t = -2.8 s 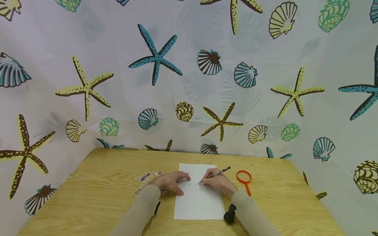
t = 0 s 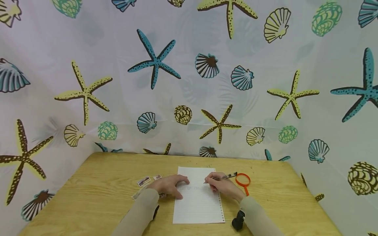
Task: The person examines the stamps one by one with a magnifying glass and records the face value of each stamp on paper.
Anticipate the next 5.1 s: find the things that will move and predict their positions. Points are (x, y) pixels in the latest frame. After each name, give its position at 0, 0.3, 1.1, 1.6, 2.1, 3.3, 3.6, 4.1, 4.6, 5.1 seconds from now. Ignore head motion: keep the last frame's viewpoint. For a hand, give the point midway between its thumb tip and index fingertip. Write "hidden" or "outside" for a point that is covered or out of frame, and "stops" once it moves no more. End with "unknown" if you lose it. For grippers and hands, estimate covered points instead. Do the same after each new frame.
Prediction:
black and clear pen: (221, 178) (221, 184) (222, 183) (225, 184) (227, 184) stops
right hand: (194, 175) (198, 173) (203, 166) (206, 171) (209, 172) (209, 175) (211, 174) (212, 174) (216, 174) (222, 173)

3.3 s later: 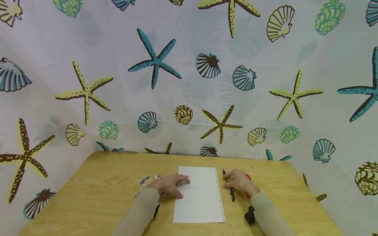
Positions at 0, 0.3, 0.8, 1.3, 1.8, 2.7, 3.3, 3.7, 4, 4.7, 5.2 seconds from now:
orange magnifying glass: (245, 184) (245, 184) (245, 184) (245, 184) (245, 184) (246, 183) (245, 183) (241, 181) (239, 179) (233, 175) (226, 176)
right hand: (209, 175) (212, 175) (212, 175) (217, 174) (222, 174) (227, 182) (228, 180) (225, 180) (222, 179) (217, 175) (211, 176)

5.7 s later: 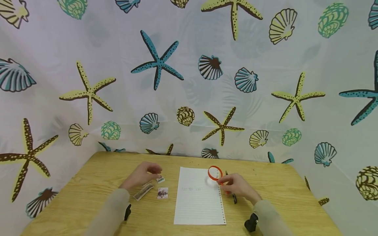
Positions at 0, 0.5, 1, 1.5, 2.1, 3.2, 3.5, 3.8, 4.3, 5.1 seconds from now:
orange magnifying glass: (219, 178) (207, 180) (200, 180) (191, 181) (182, 183) (163, 185) (160, 184) (158, 183) (151, 183) (148, 185)
left hand: (154, 167) (146, 169) (142, 173) (140, 175) (139, 176) (139, 176) (139, 176) (138, 176) (137, 173) (138, 175)
right hand: (206, 178) (197, 180) (191, 179) (182, 181) (174, 183) (159, 183) (157, 182) (154, 181) (150, 180) (147, 182)

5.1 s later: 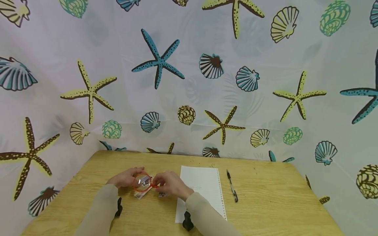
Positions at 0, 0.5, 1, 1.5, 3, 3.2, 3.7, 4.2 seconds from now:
orange magnifying glass: (149, 184) (150, 185) (151, 185) (159, 182) (192, 180) (196, 180) (206, 180) (218, 178)
left hand: (139, 174) (139, 175) (138, 173) (141, 174) (144, 163) (148, 163) (164, 166) (173, 171)
right hand: (148, 180) (149, 182) (149, 182) (154, 181) (181, 181) (184, 181) (193, 180) (203, 178)

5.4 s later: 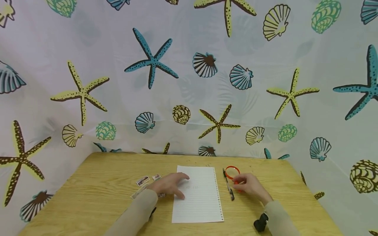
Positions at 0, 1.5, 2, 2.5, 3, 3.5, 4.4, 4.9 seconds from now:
black and clear pen: (228, 185) (228, 185) (228, 185) (228, 185) (227, 184) (228, 185) (220, 183) (215, 183)
right hand: (218, 177) (225, 177) (223, 175) (214, 175) (210, 177) (211, 178) (205, 174) (203, 172)

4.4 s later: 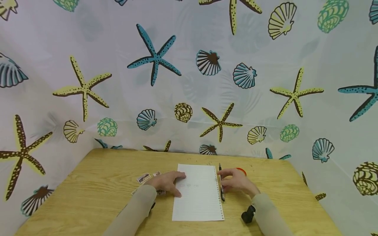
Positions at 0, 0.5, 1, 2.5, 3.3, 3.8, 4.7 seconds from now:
black and clear pen: (221, 182) (216, 182) (223, 172) (219, 176) stops
right hand: (206, 173) (204, 171) (202, 168) (195, 175) stops

